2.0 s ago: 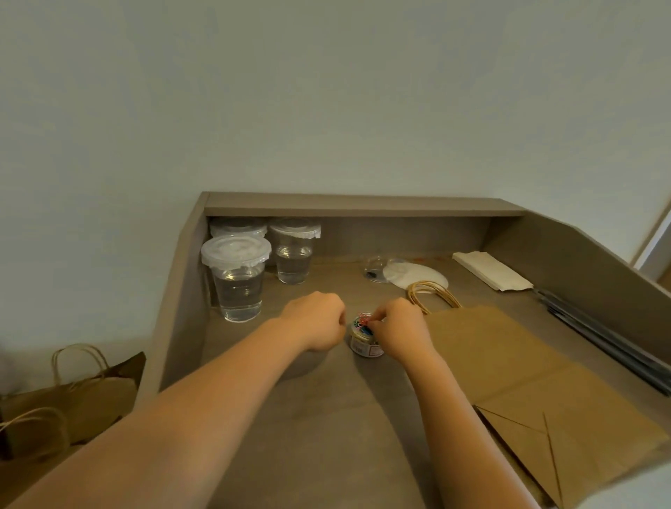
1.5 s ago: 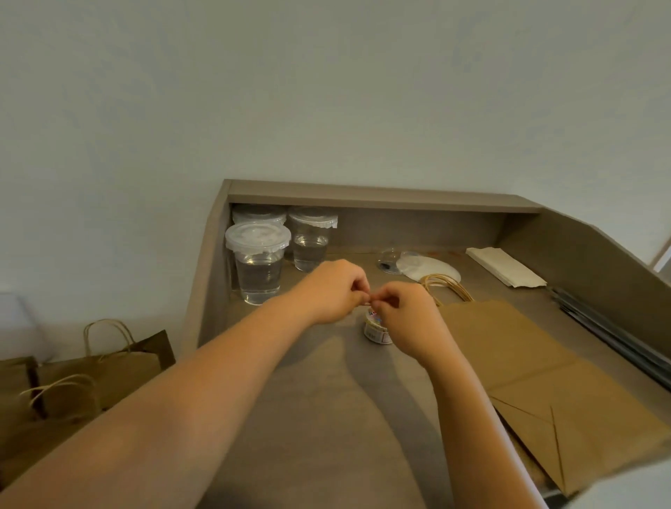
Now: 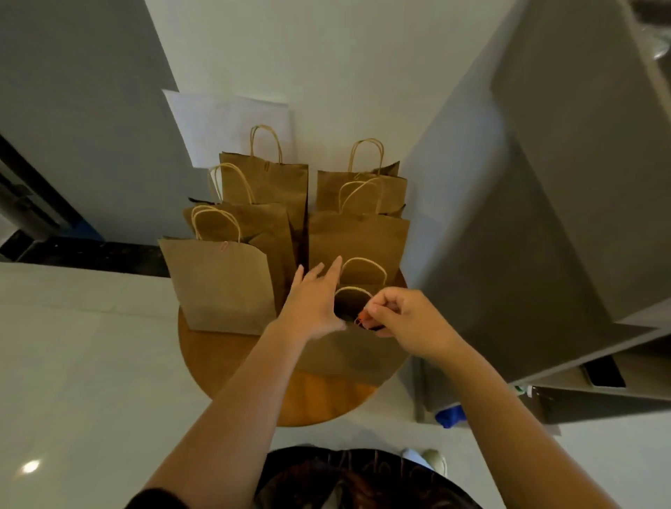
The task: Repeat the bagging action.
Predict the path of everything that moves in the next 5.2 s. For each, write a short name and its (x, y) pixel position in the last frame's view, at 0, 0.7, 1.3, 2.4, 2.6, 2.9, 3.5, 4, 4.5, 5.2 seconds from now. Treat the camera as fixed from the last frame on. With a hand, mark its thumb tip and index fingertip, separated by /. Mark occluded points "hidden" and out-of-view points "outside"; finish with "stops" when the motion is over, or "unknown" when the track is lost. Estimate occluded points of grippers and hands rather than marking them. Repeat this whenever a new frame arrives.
brown paper bag with handles: (351, 344) (344, 339) (345, 338) (346, 344) (346, 344) (346, 344) (347, 342) (342, 308) (347, 296) (355, 297)
left hand: (351, 319)/(338, 251) (345, 299)/(347, 304) (344, 295)/(345, 302) (347, 298)/(347, 308) (346, 298)/(347, 306) (346, 298)/(344, 307) (342, 300)/(335, 306) (341, 263)/(341, 265) (340, 257)/(344, 250) (514, 382)/(503, 374)
right hand: (366, 303)/(359, 313) (354, 284)/(351, 293) (350, 293)/(344, 299) (353, 296)/(350, 308) (351, 298)/(348, 309) (349, 298)/(339, 302) (364, 321)/(355, 315) (368, 265)/(363, 264) (374, 256)/(371, 261) (553, 390)/(538, 387)

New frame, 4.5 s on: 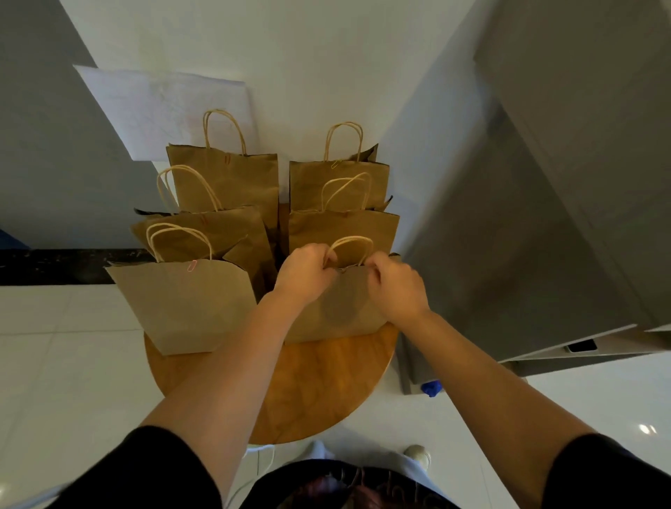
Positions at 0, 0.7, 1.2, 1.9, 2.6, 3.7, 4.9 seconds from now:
brown paper bag with handles: (341, 303) (360, 304) stops
brown paper bag with handles: hidden outside outside outside outside outside (402, 395)
left hand: (333, 266)/(335, 257) (545, 399)/(529, 388) outside outside outside outside outside
right hand: (372, 264)/(368, 267) (586, 406)/(568, 400) outside outside outside outside (509, 479)/(493, 472)

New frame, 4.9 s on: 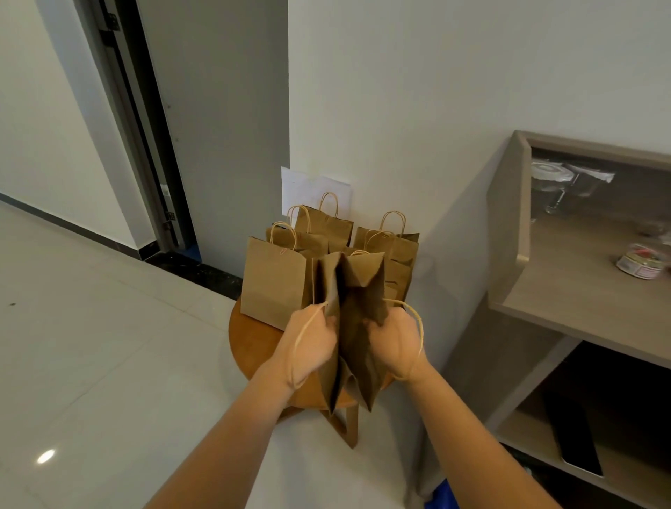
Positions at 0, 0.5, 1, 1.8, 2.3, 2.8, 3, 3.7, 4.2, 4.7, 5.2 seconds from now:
brown paper bag with handles: (352, 327) (343, 332) (352, 386) (335, 377) (331, 373) stops
clear lidded cup of water: (543, 187) (543, 187) (543, 187) (543, 187) (543, 187) (543, 187) (543, 187) (543, 178) (568, 204) (572, 217) (618, 183)
left hand: (330, 310)/(326, 316) (279, 316)/(278, 323) (282, 334)/(287, 325) (306, 305)/(301, 284) (354, 259)/(349, 250) (544, 219)/(542, 211) (584, 196)/(582, 194) (555, 187)/(549, 176) (552, 188)/(547, 180) (560, 193)/(563, 195) (549, 177)/(554, 172)
right hand: (365, 316)/(362, 319) (404, 329)/(403, 326) (377, 343)/(375, 347) (336, 304)/(338, 307) (361, 259)/(359, 269) (554, 228)/(546, 232) (596, 216)/(590, 216) (538, 181)/(550, 165) (566, 201)/(571, 184) (566, 206)/(572, 179) (608, 165)/(615, 126)

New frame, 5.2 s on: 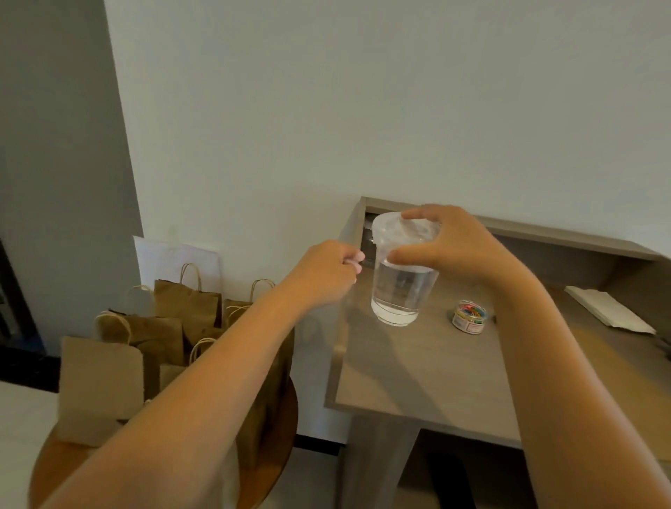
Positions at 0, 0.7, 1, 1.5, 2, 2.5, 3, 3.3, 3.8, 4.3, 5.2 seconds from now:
brown paper bag with handles: (218, 485) (218, 485) (218, 485) outside (201, 501) (193, 499) (191, 487) (177, 483) (163, 468) (102, 451) hidden
clear lidded cup of water: (403, 269) (189, 416) (183, 396) (179, 370) (159, 356) (161, 432) (171, 470) (170, 495) (169, 453) hidden hidden
left hand: (353, 260)/(362, 251) (128, 401)/(145, 395) (138, 406)/(140, 416) (176, 463)/(171, 438) (172, 484)/(177, 425) (164, 500)/(177, 415) outside/(158, 425) (148, 507)/(154, 424) (157, 435)/(160, 424) (250, 404)/(228, 417) (636, 395)/(639, 413)
right hand: (388, 253)/(395, 211) (165, 422)/(192, 349) (163, 417)/(184, 352) (167, 391)/(181, 341) (145, 382)/(164, 330) (140, 461)/(164, 400) (166, 497)/(174, 434) (161, 500)/(175, 457) (168, 448)/(176, 433) (250, 422)/(248, 420) outside

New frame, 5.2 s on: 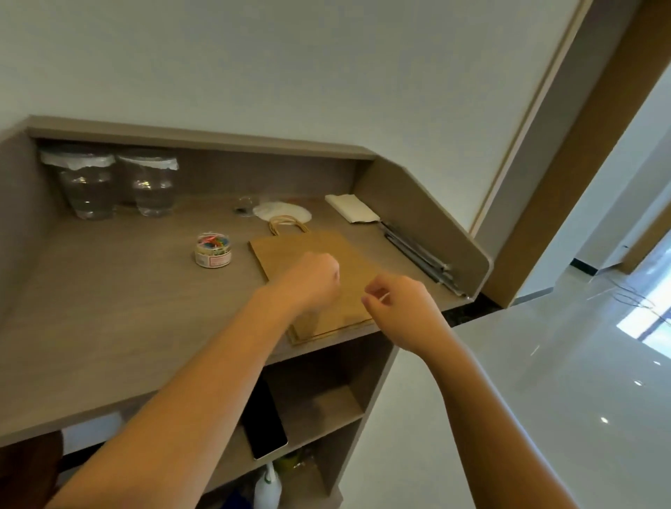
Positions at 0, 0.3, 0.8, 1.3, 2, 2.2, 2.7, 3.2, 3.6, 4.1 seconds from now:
white paper napkin: (351, 208) (351, 208) (351, 208) (350, 204) (336, 205) (339, 219) (350, 200) (350, 231) (342, 232) (245, 291)
wrapped black straw: hidden hidden hidden hidden hidden hidden hidden (395, 255) (386, 255) (258, 291)
left hand: (332, 278)/(335, 292) (348, 231)/(349, 242) (351, 223)/(352, 229) (348, 215)/(348, 223) (349, 204)/(348, 211) (343, 217)/(339, 213) (365, 188)/(366, 199) (352, 211)/(346, 210) (347, 211)/(345, 209) (254, 274)/(256, 252)
right hand: (360, 293)/(358, 285) (367, 238)/(366, 239) (357, 214)/(357, 211) (358, 213)/(361, 219) (348, 212)/(347, 217) (360, 200)/(362, 203) (353, 198)/(354, 206) (386, 241)/(386, 240) (369, 224)/(378, 229) (238, 245)/(244, 255)

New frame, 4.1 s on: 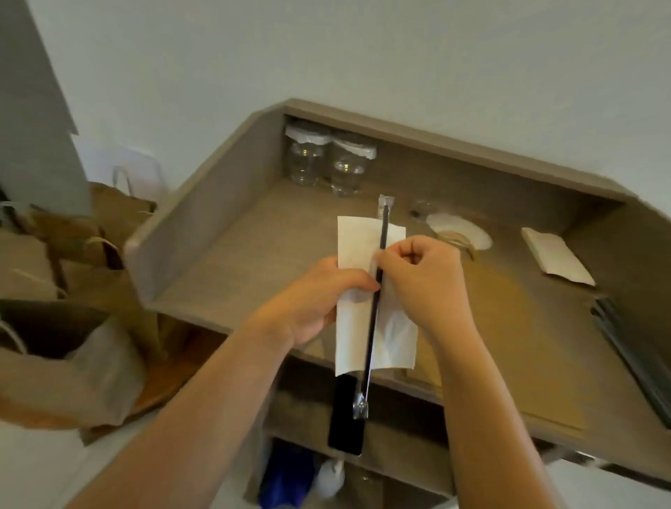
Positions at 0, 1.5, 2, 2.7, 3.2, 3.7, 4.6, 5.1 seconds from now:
brown paper bag with handles: (65, 367) (65, 367) (86, 385) (110, 389) (98, 361) (98, 361) hidden hidden
white paper napkin: (369, 297) outside outside hidden hidden hidden hidden hidden
wrapped black straw: (374, 306) outside outside hidden hidden hidden hidden hidden
left hand: (380, 286)/(392, 264) outside outside/(22, 306) outside/(19, 299) (61, 281)/(80, 294) (278, 272)/(285, 281) (350, 236)/(355, 229) (357, 240)/(360, 227)
right hand: (377, 250)/(377, 263) outside (6, 306)/outside (7, 323)/(14, 315) (63, 300)/(60, 292) (299, 290)/(299, 288) (377, 229)/(371, 222) (375, 230)/(375, 228)

